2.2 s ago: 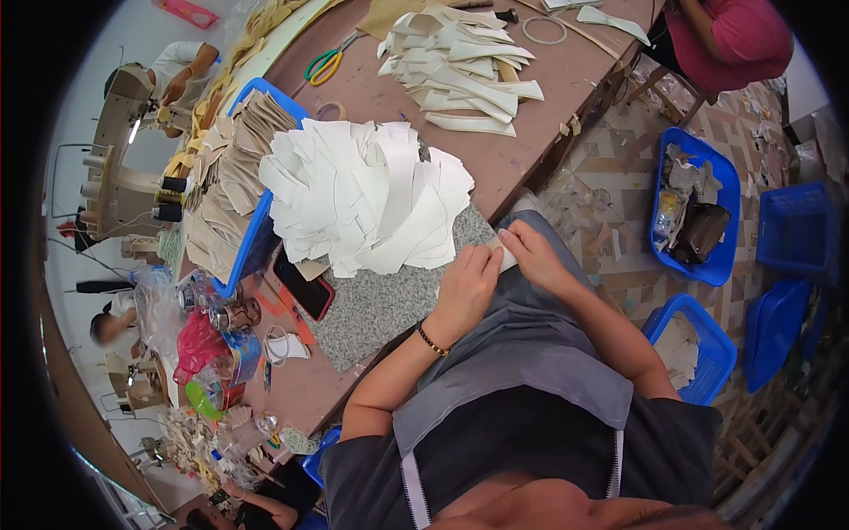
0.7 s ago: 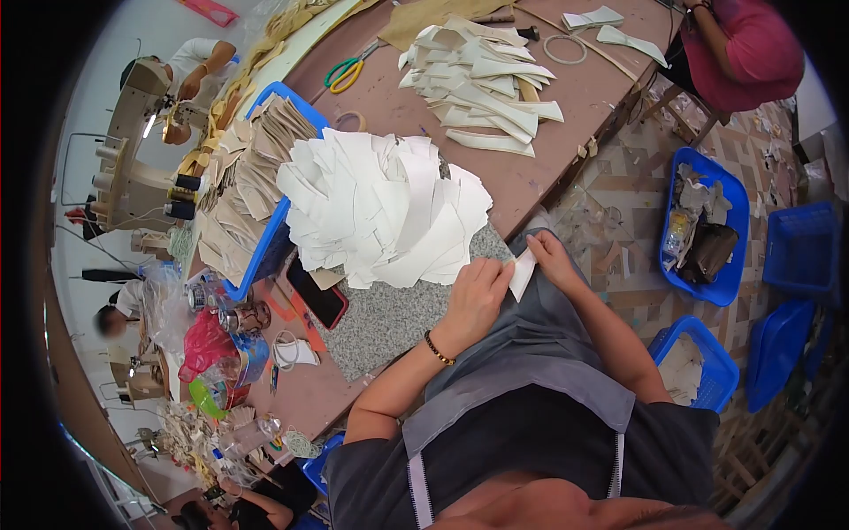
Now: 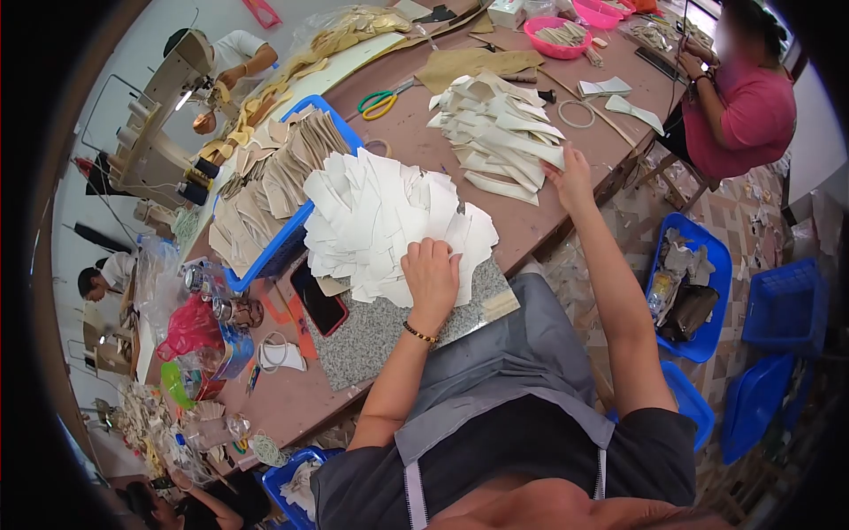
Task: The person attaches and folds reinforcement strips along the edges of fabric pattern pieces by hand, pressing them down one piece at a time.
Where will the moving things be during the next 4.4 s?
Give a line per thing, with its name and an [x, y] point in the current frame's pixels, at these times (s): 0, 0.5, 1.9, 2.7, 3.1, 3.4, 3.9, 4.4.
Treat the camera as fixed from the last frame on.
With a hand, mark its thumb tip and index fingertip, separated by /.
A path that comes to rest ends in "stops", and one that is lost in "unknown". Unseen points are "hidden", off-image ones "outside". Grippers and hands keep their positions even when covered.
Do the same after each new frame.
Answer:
white fabric pattern piece: [460, 254] [469, 256] [495, 316] [496, 319] [501, 312] [509, 308] [517, 303] [525, 297]
left hand: [459, 261]/[447, 245] [465, 269]/[453, 249] [507, 303]/[509, 294] [496, 322]/[513, 302] [494, 325]/[506, 303] [486, 326]/[502, 305] [486, 324]/[503, 303] [493, 318]/[508, 299]
right hand: [563, 143]/[558, 147] [474, 261]/[479, 246] [517, 295]/[516, 294] [513, 290]/[520, 302] [513, 284]/[519, 302] [515, 283]/[520, 300] [516, 280]/[520, 297] [519, 276]/[520, 292]

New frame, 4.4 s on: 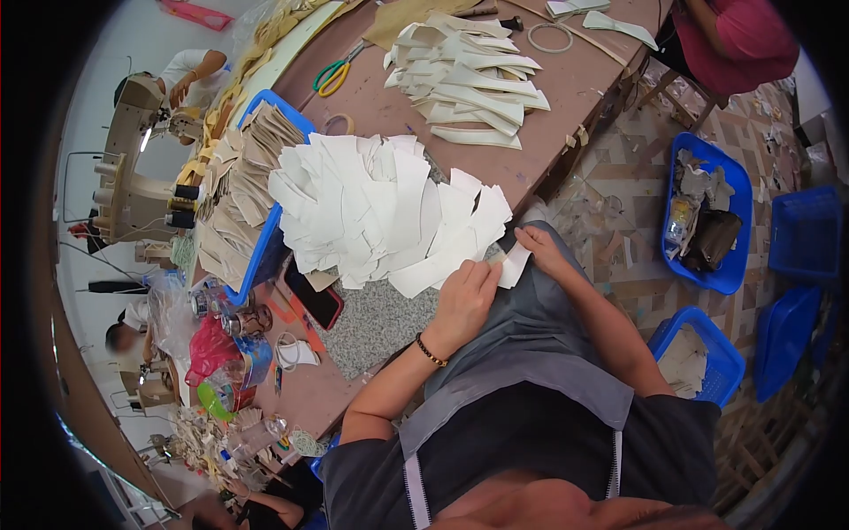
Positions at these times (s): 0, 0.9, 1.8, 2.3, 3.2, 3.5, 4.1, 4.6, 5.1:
white fabric pattern piece: [513, 265] [513, 256] hidden hidden [481, 272] [472, 291] [484, 283] [486, 283] [503, 270]
left hand: [486, 288]/[499, 265] [502, 289]/[500, 263] outside unknown
right hand: [516, 229]/[520, 246] [537, 254]/[528, 269] [488, 282]/[492, 273] [488, 271]/[489, 263] [486, 285]/[483, 279] [484, 298]/[482, 290] [503, 268]/[508, 265] [513, 254]/[516, 262] [512, 246]/[521, 261]

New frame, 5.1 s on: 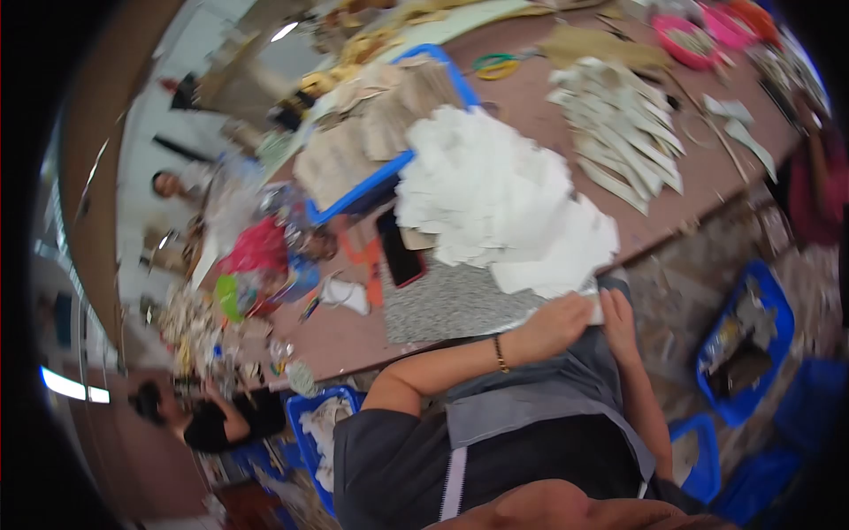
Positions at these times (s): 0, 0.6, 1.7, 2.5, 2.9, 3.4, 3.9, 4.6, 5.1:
white fabric pattern piece: [584, 310] [598, 299] [591, 317] [621, 172] stops
white fabric pattern piece: hidden hidden [570, 257] [570, 257] [574, 264] [570, 271] [570, 295] [568, 319] [561, 324]
left hand: [578, 330]/[590, 310] [576, 327]/[575, 318] [571, 321]/[590, 306] [567, 269]/[562, 256] [563, 268]/[560, 261] [560, 268]/[563, 258] [571, 289]/[573, 281] [574, 236]/[580, 226] [592, 314]/[595, 303]
right hand: [602, 293]/[602, 309] [609, 287]/[606, 300] [604, 287]/[603, 301] [639, 204]/[644, 195] [581, 277]/[589, 259] [579, 275]/[589, 256] [584, 292]/[590, 288] [589, 322]/[590, 320] [600, 305]/[600, 308]

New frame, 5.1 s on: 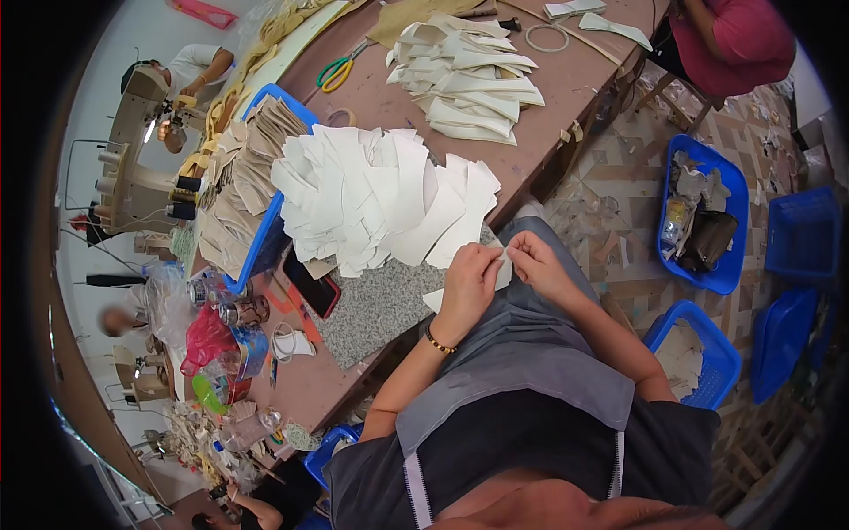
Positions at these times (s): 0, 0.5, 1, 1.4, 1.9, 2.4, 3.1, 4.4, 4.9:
white fabric pattern piece: [471, 285] [468, 284] [477, 277] [494, 267] [498, 258] [490, 264] [500, 259] [516, 236] [483, 274]
left hand: [499, 262]/[497, 250] [489, 278]/[505, 256] [482, 280]/[496, 256] [483, 280]/[497, 255] [474, 284]/[487, 260] [469, 283]/[481, 258] [474, 274]/[490, 250] [499, 279]/[498, 254] [493, 270]/[492, 260]
right hand: [507, 249]/[508, 252] [504, 241]/[511, 254] [501, 235]/[507, 253] [501, 232]/[507, 249] [552, 210]/[548, 229] [500, 231]/[506, 250] [504, 224]/[510, 244] [516, 244]/[516, 246] [505, 255]/[506, 258]

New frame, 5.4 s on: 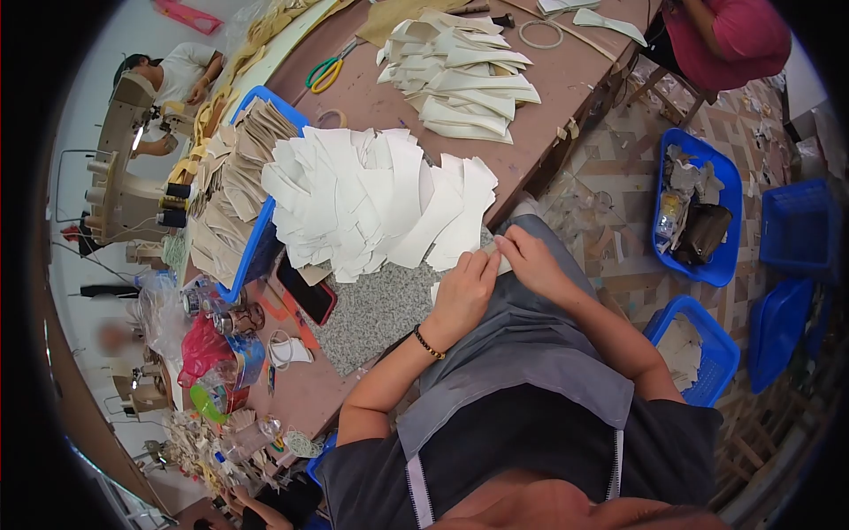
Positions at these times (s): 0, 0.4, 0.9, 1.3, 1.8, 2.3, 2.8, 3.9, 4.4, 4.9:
white fabric pattern piece: [475, 277] [491, 265] [498, 266] [501, 264] [521, 235] [467, 115] stops
white fabric pattern piece: [466, 220] [466, 220] [466, 220] [466, 220] [466, 220] [466, 220] [473, 214] [468, 279] stops
left hand: [485, 278]/[497, 253] [479, 282]/[491, 256] [477, 282]/[491, 254] [468, 285]/[486, 260] [483, 264]/[479, 236] [473, 264]/[466, 247] [472, 249]/[455, 219] [491, 259]/[489, 245] [494, 268]/[500, 245] [485, 275]/[497, 249]
right hand: [496, 237]/[509, 248] [499, 234]/[507, 248] [503, 228]/[510, 240] [508, 226]/[515, 237] [546, 193]/[546, 201] [498, 162]/[507, 155] [485, 196]/[492, 171] [504, 248]/[505, 246] [502, 232]/[506, 247] [495, 237]/[506, 251]

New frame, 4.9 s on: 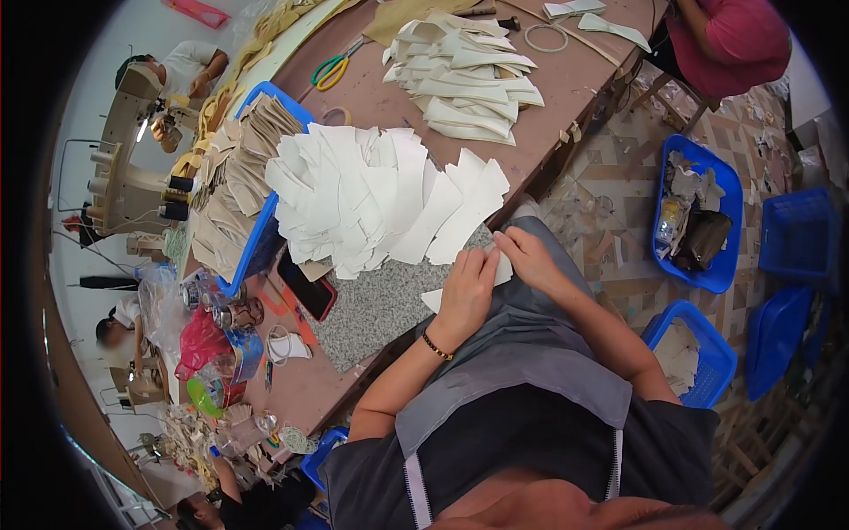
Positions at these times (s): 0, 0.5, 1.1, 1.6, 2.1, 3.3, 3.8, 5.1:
white fabric pattern piece: [470, 284] [465, 283] [490, 266] [499, 260] [504, 254] [499, 234] [487, 268] [495, 263]
left hand: [485, 275]/[498, 249] [477, 286]/[491, 260] [476, 286]/[486, 260] [481, 273]/[496, 249] [477, 278]/[487, 254] [505, 309]/[510, 285] [493, 265]/[495, 251] [472, 282]/[486, 260]
right hand: [496, 237]/[506, 251] [536, 233]/[541, 255] [498, 233]/[505, 251] [499, 225]/[505, 244] [503, 222]/[509, 240] [509, 284]/[513, 275] [506, 246]/[506, 250] [507, 225]/[511, 238]

